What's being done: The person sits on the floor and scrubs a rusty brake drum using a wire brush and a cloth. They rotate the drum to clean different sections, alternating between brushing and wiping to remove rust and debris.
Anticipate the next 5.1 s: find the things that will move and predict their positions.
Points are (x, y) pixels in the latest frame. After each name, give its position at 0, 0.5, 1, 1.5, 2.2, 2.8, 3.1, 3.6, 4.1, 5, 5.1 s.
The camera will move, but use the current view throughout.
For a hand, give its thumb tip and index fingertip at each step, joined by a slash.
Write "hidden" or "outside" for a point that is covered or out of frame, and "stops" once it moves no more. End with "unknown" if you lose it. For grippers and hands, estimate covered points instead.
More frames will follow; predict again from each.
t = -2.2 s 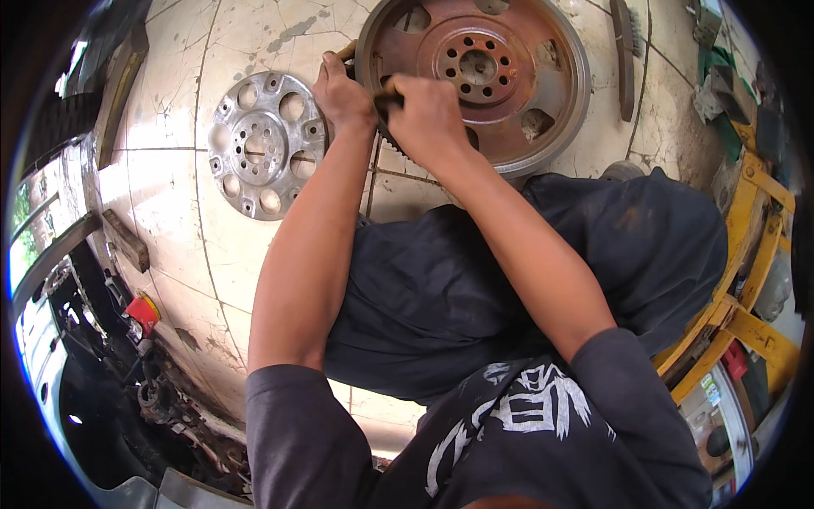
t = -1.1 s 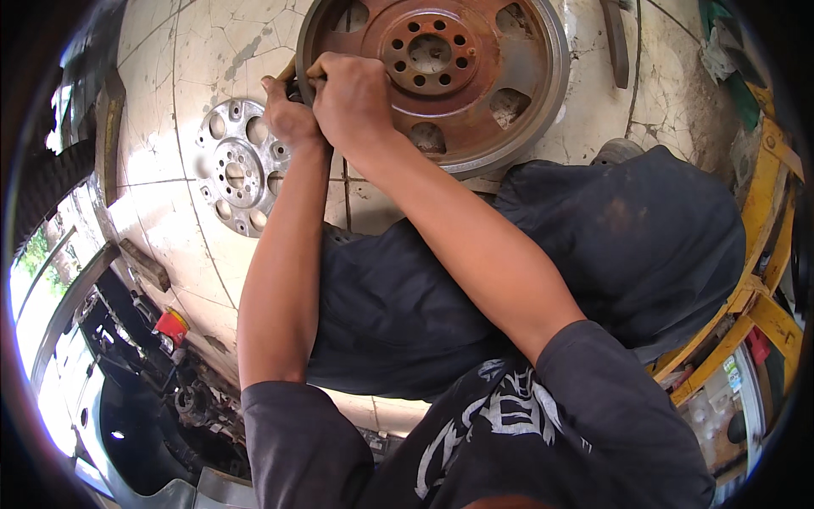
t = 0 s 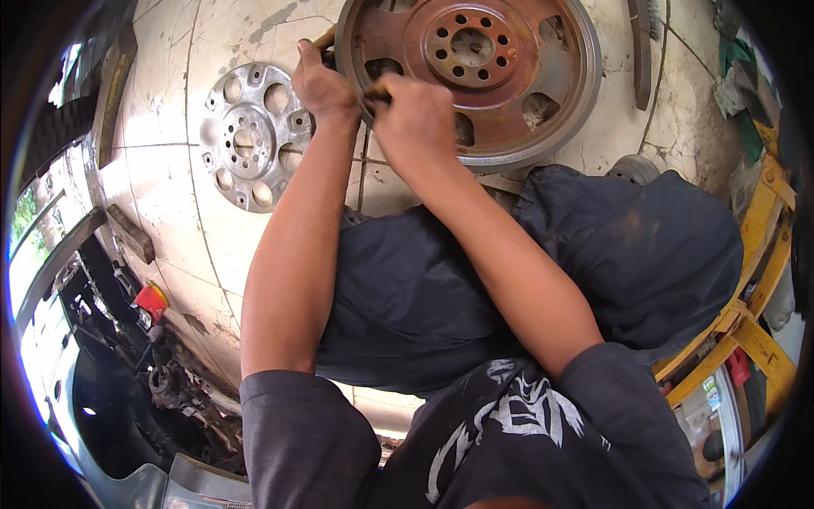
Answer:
rusty toothed flywheel (drum): (471, 48) (475, 44) (473, 44) (471, 48) (475, 47) (487, 46) (490, 43) (489, 45) (485, 46) (463, 38) (478, 32)
small dark abrasive cloth piece: (373, 102) (413, 131) (434, 143) (444, 150) (393, 117) (375, 58) (381, 19) (383, 22) (378, 43) (628, 67) (635, 45)
left hand: (297, 41)/(337, 31) (302, 36)/(341, 26) (300, 36)/(339, 26) (302, 36)/(339, 27) (303, 33)/(342, 25) (311, 34)/(349, 31) (315, 29)/(355, 26) (313, 30)/(352, 26) (313, 35)/(351, 29) (346, 11)/(337, 6) (353, 11)/(341, 3)
right hand: (375, 89)/(372, 85) (402, 119)/(403, 112) (429, 134)/(422, 132) (438, 144)/(432, 139) (398, 111)/(392, 104) (370, 45)/(378, 40) (378, 18)/(385, 15) (376, 22)/(383, 23) (374, 31)/(382, 27) (613, 48)/(604, 27) (616, 35)/(610, 25)

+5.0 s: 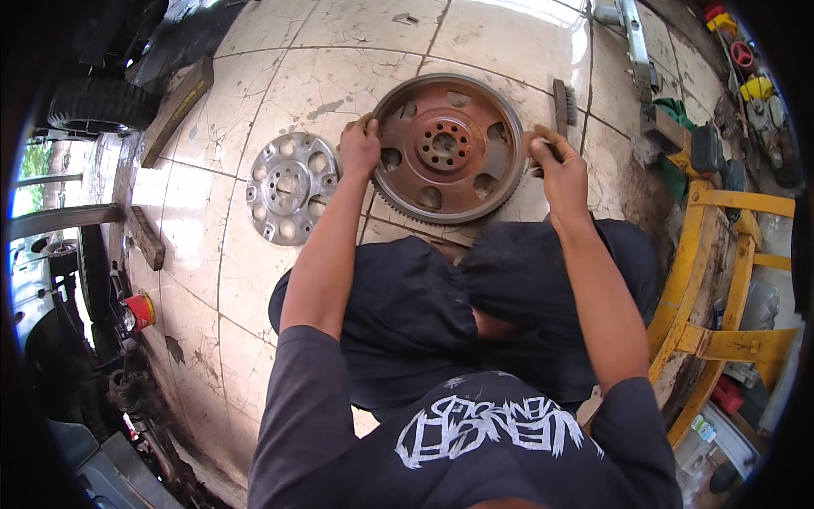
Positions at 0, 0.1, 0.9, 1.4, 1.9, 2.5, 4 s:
small dark abrasive cloth piece: (539, 145) (553, 132) (499, 123) (469, 110) (447, 145) (433, 143) (432, 146)
left hand: (373, 116)/(367, 111) (377, 117)/(370, 109) (362, 178)/(350, 174) (375, 179)/(358, 175) (404, 155)/(406, 141) (431, 148)/(430, 140) (426, 152)/(420, 142)
right hand: (526, 134)/(524, 123) (538, 128)/(536, 123) (506, 114)/(499, 111) (466, 105)/(458, 99) (443, 146)/(436, 138) (437, 144)/(438, 137) (435, 149)/(437, 143)

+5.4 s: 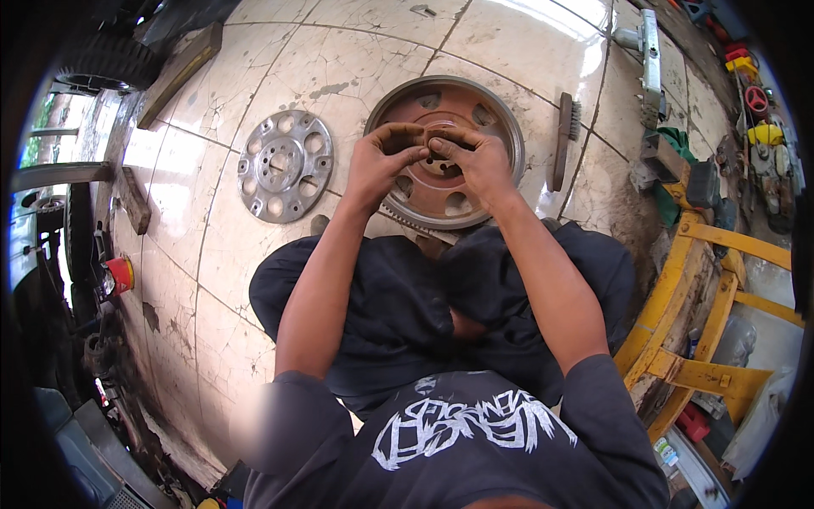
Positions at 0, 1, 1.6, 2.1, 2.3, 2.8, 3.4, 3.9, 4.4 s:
rusty toothed flywheel (drum): (444, 151) (441, 157) (458, 165) stops
small dark abrasive cloth piece: (427, 143) (440, 184) (411, 216) (399, 194) (414, 218) (394, 182) (388, 178) (393, 207) (390, 190)
left hand: (426, 150)/(423, 134) (369, 168)/(358, 177) (381, 119)/(385, 119) (378, 118)/(385, 122) (375, 119)/(384, 124) (371, 117)/(377, 122) (364, 116)/(373, 125) (355, 117)/(362, 126) (366, 115)/(372, 125)
right hand: (431, 144)/(430, 137) (436, 190)/(435, 177) (413, 214)/(403, 205) (402, 198)/(399, 192) (405, 208)/(404, 203) (395, 190)/(396, 183) (392, 185)/(387, 178) (398, 201)/(393, 193) (392, 190)/(390, 185)

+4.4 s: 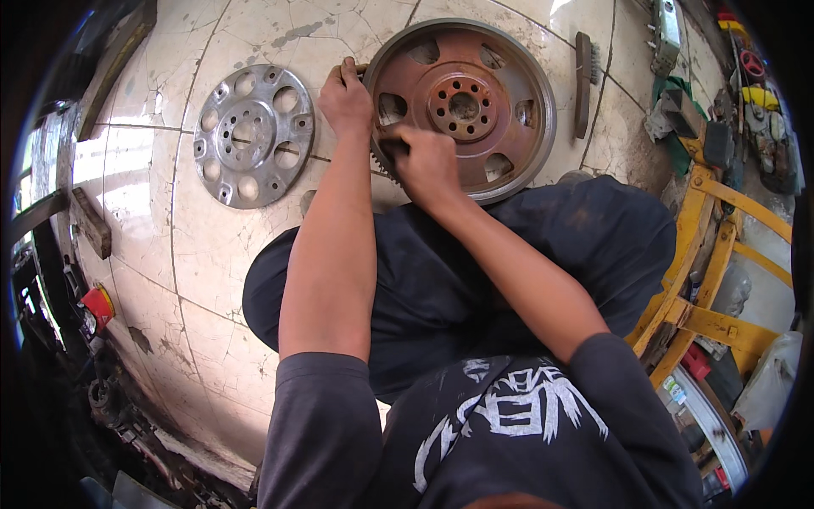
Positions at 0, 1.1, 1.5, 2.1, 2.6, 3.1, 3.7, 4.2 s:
small dark abrasive cloth piece: (390, 145) (405, 164) (399, 157) (384, 128) (380, 141) (396, 163) (378, 122) (392, 154)
right hand: (394, 145)/(389, 139) (400, 157)/(400, 150) (399, 150)/(396, 138) (391, 132)/(387, 124) (384, 139)/(383, 133) (392, 155)/(390, 147) (381, 125)/(380, 119) (391, 143)/(388, 135)

